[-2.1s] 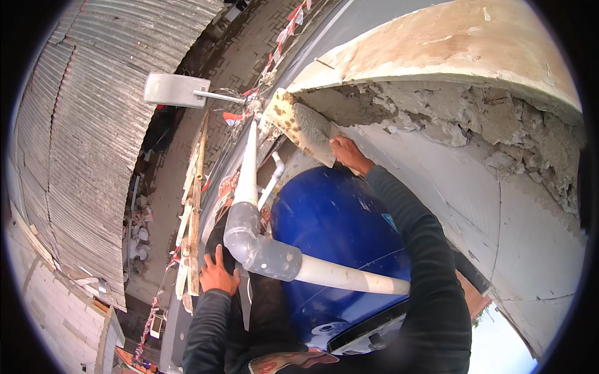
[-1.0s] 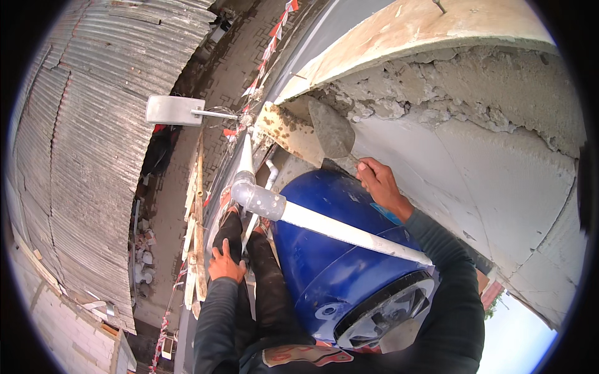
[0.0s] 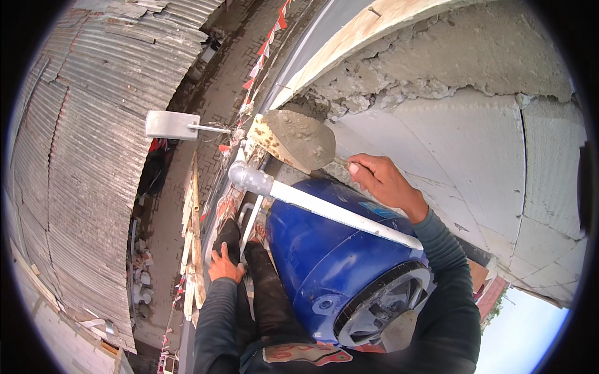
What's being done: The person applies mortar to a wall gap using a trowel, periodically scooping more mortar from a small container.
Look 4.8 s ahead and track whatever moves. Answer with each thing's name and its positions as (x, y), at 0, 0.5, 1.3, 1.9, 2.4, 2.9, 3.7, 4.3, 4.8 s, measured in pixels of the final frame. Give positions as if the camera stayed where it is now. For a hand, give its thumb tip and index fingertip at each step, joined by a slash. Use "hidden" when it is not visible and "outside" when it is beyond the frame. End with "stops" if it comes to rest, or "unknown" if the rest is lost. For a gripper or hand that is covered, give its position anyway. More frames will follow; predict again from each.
steel trowel with wooden handle: (316, 150) (318, 150) (298, 191) (355, 149) (325, 125) (368, 125) (331, 124) (346, 120) (330, 126)
right hand: (352, 166)/(350, 171) (357, 181)/(357, 171) (324, 192)/(324, 191) (375, 183)/(376, 180) (334, 161)/(337, 147) (371, 174)/(371, 158) (338, 159)/(342, 158) (348, 162)/(360, 156) (340, 161)/(350, 153)

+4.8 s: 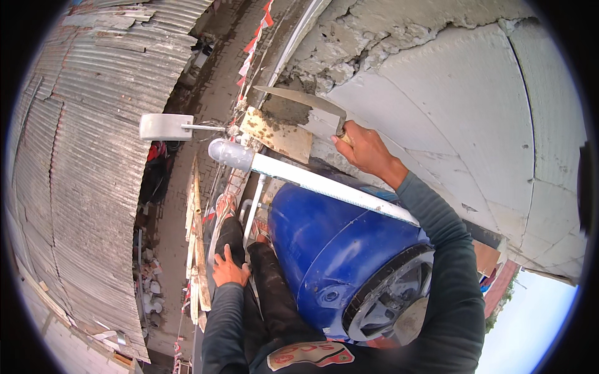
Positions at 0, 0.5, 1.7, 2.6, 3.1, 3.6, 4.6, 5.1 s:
steel trowel with wooden handle: (321, 106) (311, 114) (306, 155) (296, 139) (297, 149) (309, 146) (299, 140) (300, 140)
left hand: (245, 267)/(224, 244) (245, 266)/(224, 244) (241, 273)/(223, 262) (239, 269)/(222, 243) stops
right hand: (335, 139)/(345, 132) (335, 148)/(343, 144) (317, 159)/(318, 168) (308, 141)/(308, 148) (313, 153)/(314, 160) (320, 151)/(322, 158) (309, 144)/(310, 151) (311, 146)/(312, 152)

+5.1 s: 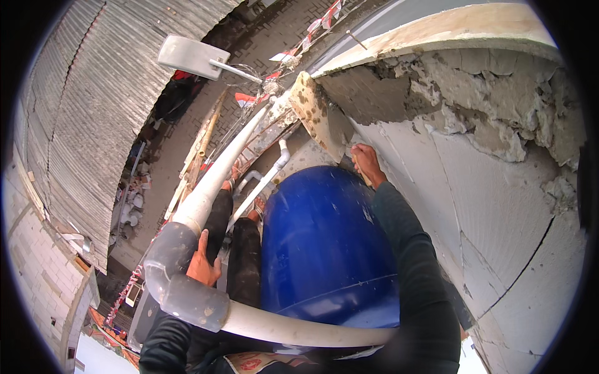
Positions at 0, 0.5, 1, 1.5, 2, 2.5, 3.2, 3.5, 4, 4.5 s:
steel trowel with wooden handle: (343, 134) (335, 135) (344, 150) (342, 175) (406, 184) (399, 126) outside outside outside outside
left hand: (219, 261)/(203, 228) (219, 261)/(205, 229) (219, 255)/(205, 223) (217, 254)/(203, 223) (217, 253)/(203, 223) (217, 251)/(203, 221) (230, 220)/(222, 191) (229, 225)/(230, 192) (210, 210)/(215, 171) (201, 196)/(202, 162)
right hand: (352, 147)/(350, 154) (346, 152)/(342, 158) (373, 179)/(367, 187) (379, 208)/(378, 215) (427, 245)/(424, 243) (390, 179)/(405, 169) outside outside outside outside

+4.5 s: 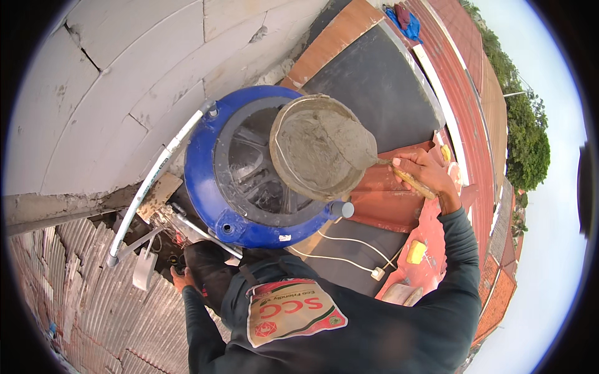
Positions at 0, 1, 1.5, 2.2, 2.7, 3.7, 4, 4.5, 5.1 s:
steel trowel with wooden handle: (358, 151) (144, 123) (140, 204) (126, 197) (151, 198) (134, 191) (129, 188) (115, 182) (130, 197)
left hand: (187, 268)/(170, 265) (217, 262)/(201, 270) (224, 266)/(208, 274) stops
right hand: (394, 159)/(395, 173) (160, 104)/(174, 107) (144, 189)/(152, 187) (123, 182)/(133, 181) (155, 194)/(160, 188) (150, 181)/(146, 174) (146, 185)/(143, 178) (134, 187)/(135, 179) (142, 196)/(141, 188)

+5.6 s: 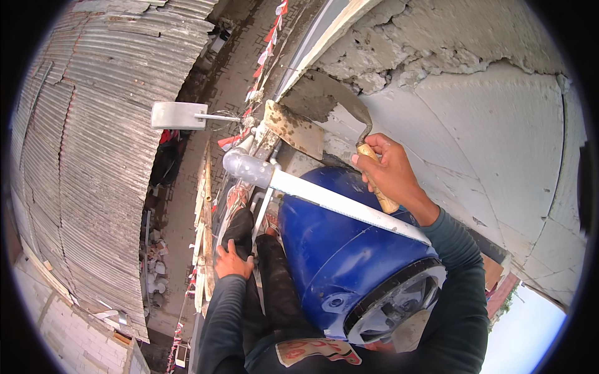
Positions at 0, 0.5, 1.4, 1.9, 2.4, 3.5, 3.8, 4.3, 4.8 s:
steel trowel with wooden handle: (355, 109) (325, 120) (325, 133) (309, 137) (315, 131) (337, 130) (350, 127) (332, 136) (299, 150)
right hand: (356, 157)/(359, 148) (335, 152)/(341, 146) (352, 155)/(354, 156) (319, 141)/(323, 147) (330, 143)/(334, 149) (361, 153)/(361, 160) (371, 157)/(366, 157) (359, 164)/(361, 156) (318, 167)/(326, 167)

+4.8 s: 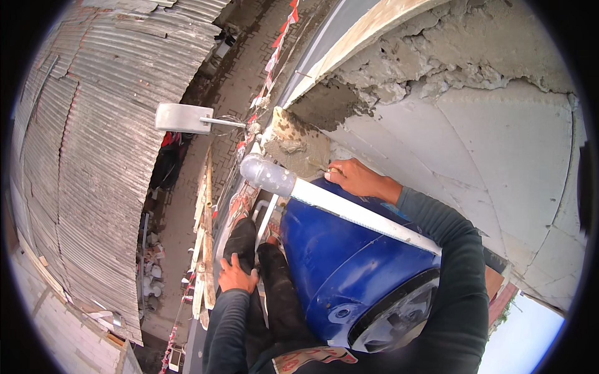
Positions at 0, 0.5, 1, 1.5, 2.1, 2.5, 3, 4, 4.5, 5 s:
steel trowel with wooden handle: (309, 158) (321, 139) (327, 131) (329, 127) (331, 123) (336, 119) (340, 114) (362, 109) (344, 124) (372, 115)
right hand: (328, 176)/(335, 177) (337, 148)/(340, 160) (341, 159)/(346, 148) (337, 157)/(342, 146) (334, 158)/(343, 143) (337, 153)/(346, 142) (349, 148)/(358, 141) (366, 151)/(374, 143) (350, 161)/(353, 147) (374, 164)/(375, 147)

